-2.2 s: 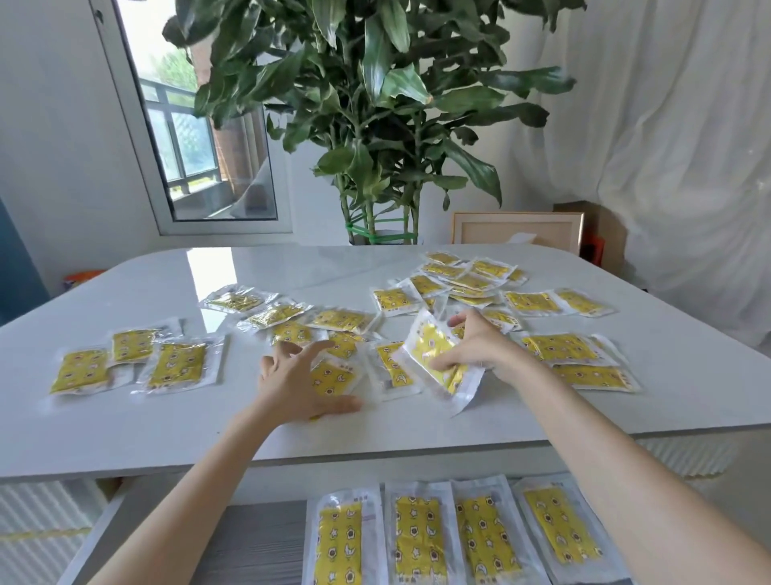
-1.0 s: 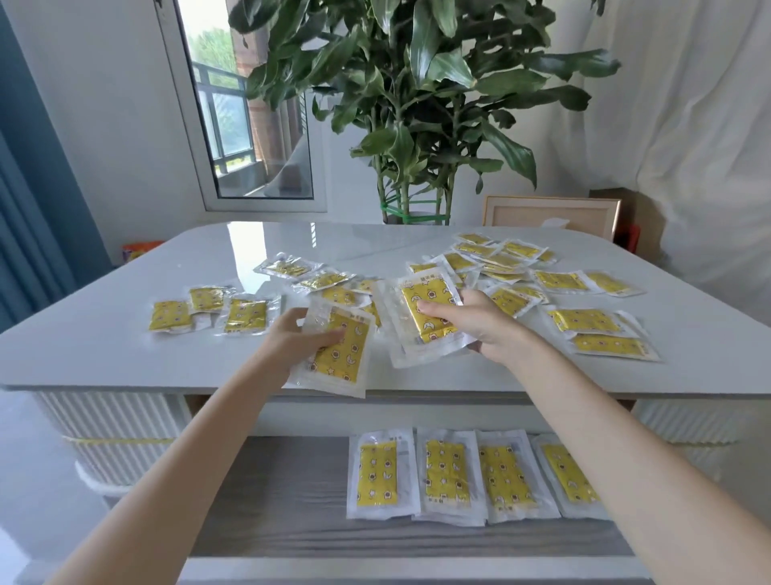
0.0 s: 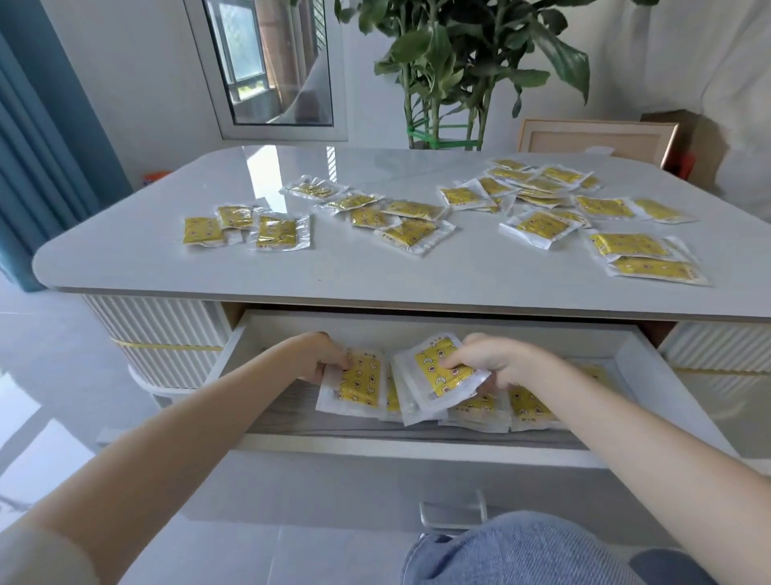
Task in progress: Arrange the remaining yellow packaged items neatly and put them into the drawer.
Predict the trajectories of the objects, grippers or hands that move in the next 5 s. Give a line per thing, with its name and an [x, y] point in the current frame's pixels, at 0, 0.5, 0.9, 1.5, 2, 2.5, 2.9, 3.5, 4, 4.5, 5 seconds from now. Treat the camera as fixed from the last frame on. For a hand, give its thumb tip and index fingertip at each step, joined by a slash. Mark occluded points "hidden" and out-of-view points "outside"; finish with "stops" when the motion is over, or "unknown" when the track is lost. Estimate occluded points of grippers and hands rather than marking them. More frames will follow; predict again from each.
bunch of yellow packets: [441, 367] [441, 362] [360, 371] [301, 375] [295, 377] stops
yellow patterned packet: [278, 232] [278, 232] [278, 232] [278, 232] [278, 232] [278, 232] [278, 232] [311, 239] [318, 252] [331, 329] [352, 380]
yellow patterned packet: [411, 233] [411, 233] [411, 233] [411, 233] [411, 233] [411, 233] [411, 233] [399, 253] [418, 262] [433, 281] [453, 380]
left hand: [351, 372]/[350, 373] [348, 374]/[326, 335] [303, 355]/[304, 354] [261, 374]/[277, 375] [261, 375]/[276, 358] [274, 308]/[291, 305] [282, 224]/[276, 206] [329, 242]/[322, 231] [329, 259]/[313, 223] [333, 330]/[349, 310] [342, 381]/[363, 367]
right hand: [438, 370]/[440, 369] [435, 366]/[440, 363] [354, 374]/[367, 366] [317, 372]/[316, 367] [323, 379]/[316, 375] [333, 305]/[319, 306] [389, 237]/[387, 227] [385, 241]/[398, 260] [393, 272]/[418, 228] [423, 284]/[435, 229] [449, 370]/[446, 360]

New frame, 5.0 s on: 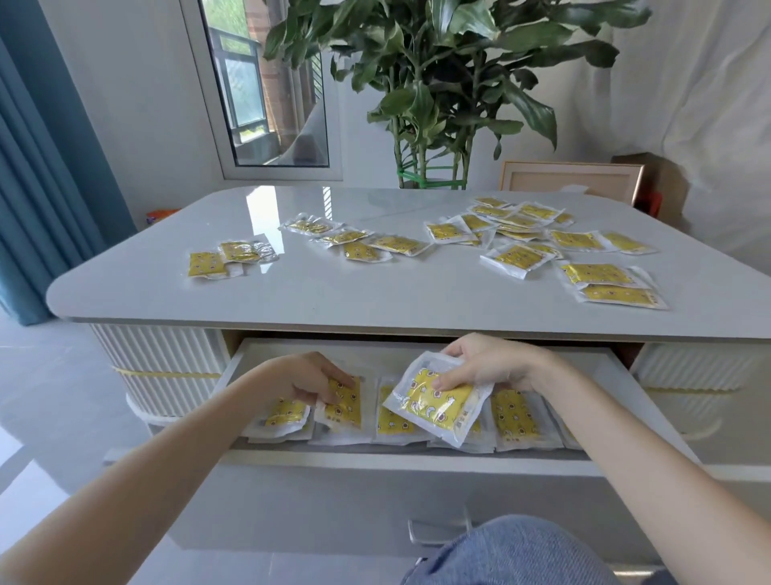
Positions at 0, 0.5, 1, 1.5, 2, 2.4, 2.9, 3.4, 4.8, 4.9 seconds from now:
yellow patterned packet: [437, 399] [434, 396] [465, 387] [582, 401] [569, 412] stops
yellow patterned packet: [519, 257] [519, 257] [519, 257] [519, 257] [519, 257] [519, 257] [519, 257] [519, 257] [467, 264] [463, 265]
yellow patterned packet: [598, 275] [598, 275] [598, 275] [598, 275] [598, 275] [598, 275] [598, 275] [598, 275] [530, 296] [533, 298]
left hand: [335, 403]/[355, 391] [338, 415]/[349, 387] [387, 392]/[393, 372] [510, 411]/[518, 380] [531, 441]/[543, 394] [522, 438]/[541, 393] [552, 381]/[555, 364] [545, 286]/[544, 267] [480, 275]/[470, 263] [480, 275]/[465, 257]
right hand: [433, 389]/[431, 380] [428, 386]/[439, 368] [459, 382]/[472, 366] [594, 395]/[602, 373] [577, 416]/[563, 383] [601, 434]/[563, 392] [583, 393]/[570, 381] [624, 297]/[610, 277] [509, 293]/[509, 262] [514, 294]/[514, 264]

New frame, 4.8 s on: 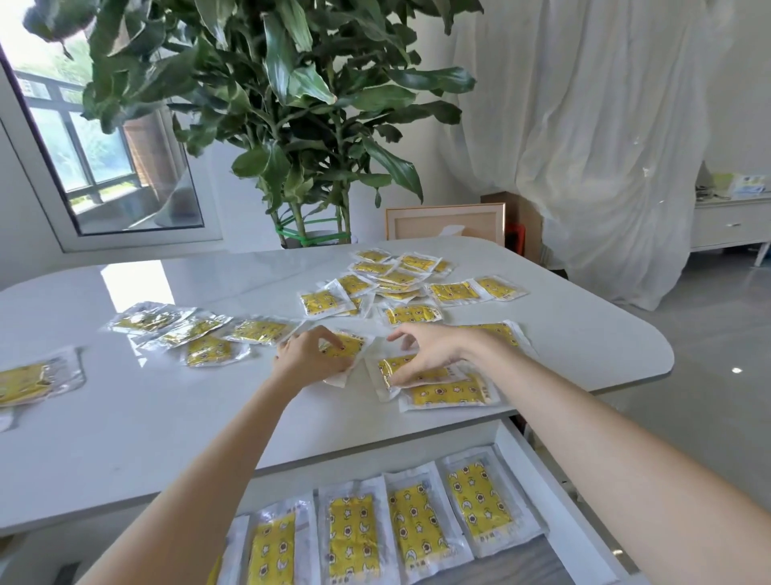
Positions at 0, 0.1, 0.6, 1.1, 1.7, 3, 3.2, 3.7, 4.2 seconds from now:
yellow patterned packet: [341, 347] [336, 348] [320, 360] [338, 361] [332, 391] outside outside outside outside
yellow patterned packet: [416, 369] [419, 370] [421, 362] [450, 396] [441, 403] [270, 537] [238, 556] [281, 541] [344, 531]
left hand: [354, 360]/[343, 346] [354, 361]/[338, 339] [344, 364]/[304, 326] [347, 362]/[329, 342] [341, 387]/[320, 361] outside/[110, 582] outside [143, 560]/[144, 520] outside/[286, 509]
right hand: [385, 383]/[386, 338] [391, 382]/[392, 337] [390, 368]/[423, 342] [418, 393]/[443, 389] [413, 391]/[425, 382] [264, 528]/[282, 510] [230, 539]/[251, 519] [272, 525]/[291, 508] [331, 522]/[349, 480]

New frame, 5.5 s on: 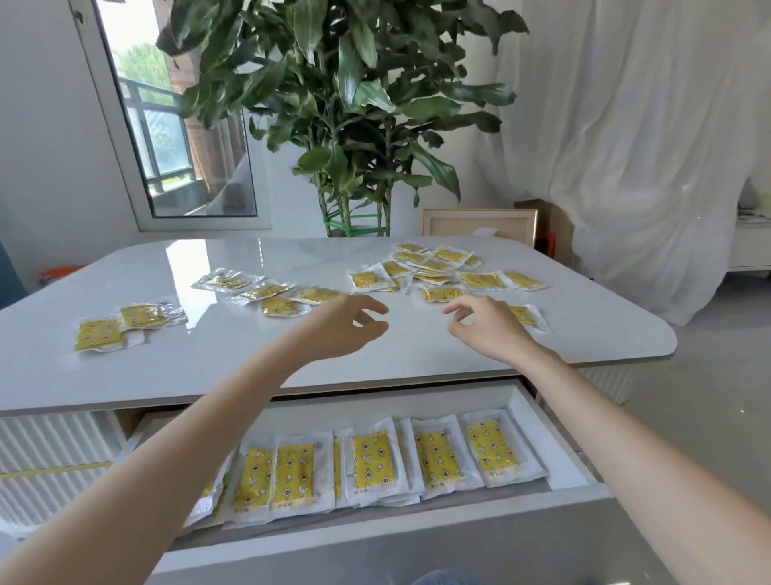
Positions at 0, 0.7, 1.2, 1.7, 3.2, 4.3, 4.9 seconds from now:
yellow patterned packet: [523, 317] [486, 316] [438, 331] [441, 310] [419, 321] [436, 366] [355, 441]
yellow patterned packet: [316, 296] [316, 296] [321, 294] [349, 304] [335, 306] [326, 378] [221, 470]
yellow patterned packet: [441, 294] [441, 294] [441, 294] hidden [408, 341] [400, 388] [314, 469]
left hand: [386, 322]/[389, 311] [389, 303]/[387, 282] [351, 302]/[335, 288] [362, 302]/[365, 310] [345, 305]/[319, 286] [328, 366]/[332, 369] [215, 473]/[219, 471]
right hand: [450, 322]/[440, 312] [473, 312]/[469, 308] [414, 338]/[436, 316] [433, 294]/[450, 301] [392, 320]/[428, 308] [399, 360]/[411, 362] [333, 445]/[342, 450]

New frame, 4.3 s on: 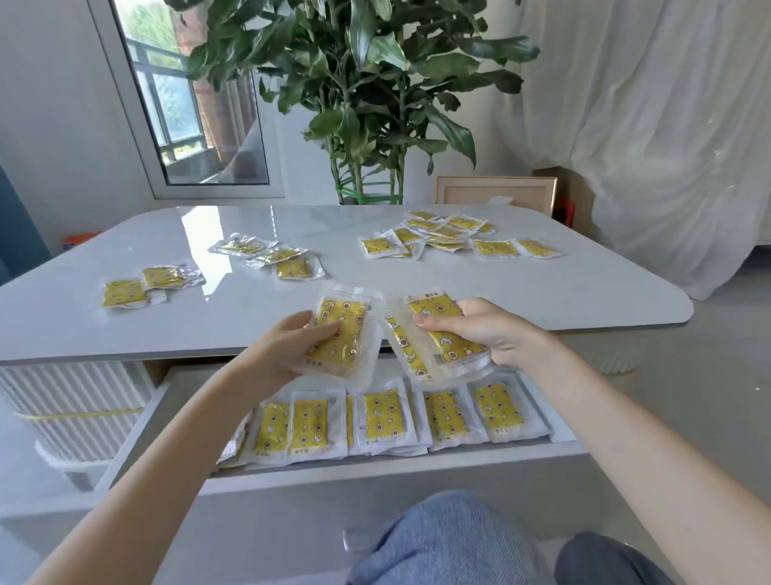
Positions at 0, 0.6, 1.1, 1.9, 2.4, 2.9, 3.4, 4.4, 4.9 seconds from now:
yellow patterned packet: [446, 326] [373, 392] [365, 399] [386, 402] [390, 402] [468, 404] [456, 419] stops
yellow patterned packet: [339, 333] [234, 420] [255, 418] [266, 428] [297, 421] [328, 414] stops
yellow patterned packet: [410, 346] [326, 419] [320, 420] [342, 419] [343, 422] [391, 413] [391, 413] [384, 409] [483, 398]
left hand: [340, 323]/[344, 327] [236, 421]/[240, 419] [262, 419]/[241, 402] [290, 471]/[317, 393] [332, 466]/[340, 391] [363, 462]/[373, 394] [367, 461]/[380, 387] [366, 441]/[364, 369] [418, 445]/[433, 389]
right hand: [409, 319]/[421, 323] [345, 399]/[353, 403] [342, 404]/[348, 404] [368, 404]/[376, 402] [372, 400]/[389, 387] [455, 404]/[462, 397] [433, 391]/[443, 399] [414, 400]/[408, 402] [515, 394]/[508, 393]

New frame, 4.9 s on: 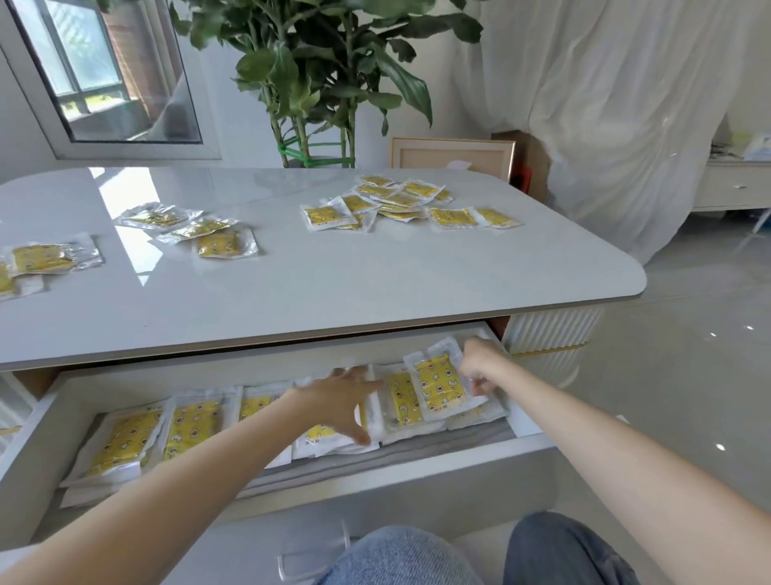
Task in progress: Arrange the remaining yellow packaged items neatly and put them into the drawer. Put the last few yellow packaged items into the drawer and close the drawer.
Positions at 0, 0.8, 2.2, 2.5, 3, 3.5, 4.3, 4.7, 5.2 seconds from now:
yellow patterned packet: [453, 217] [453, 217] [453, 217] [453, 217] [443, 217] [426, 221] [412, 272] [421, 266] [433, 265]
yellow patterned packet: [495, 217] [495, 217] [495, 217] [495, 217] [495, 217] [462, 209] [445, 231] [438, 230] [438, 230]
yellow patterned packet: [323, 215] [323, 215] [323, 215] [323, 215] [316, 221] [309, 227] [258, 272] stops
pile of yellow packets: [388, 205] [388, 205] [388, 205] [388, 205] [388, 203] [380, 210] [355, 247] [360, 247] [372, 249]
left hand: [370, 441]/[386, 376] [402, 436]/[414, 382] [327, 235]/[329, 211] [353, 224]/[348, 194] [392, 205]/[383, 186] [384, 210]/[382, 202] [355, 249]/[353, 232] [356, 230]/[346, 222] [388, 240]/[356, 218]
right hand: [473, 376]/[466, 376] [445, 422]/[434, 362] [424, 239]/[415, 225] [432, 223]/[439, 210] [430, 202]/[448, 198] [414, 204]/[414, 202] [405, 230]/[400, 242] [403, 259]/[456, 235] [417, 269]/[445, 221]

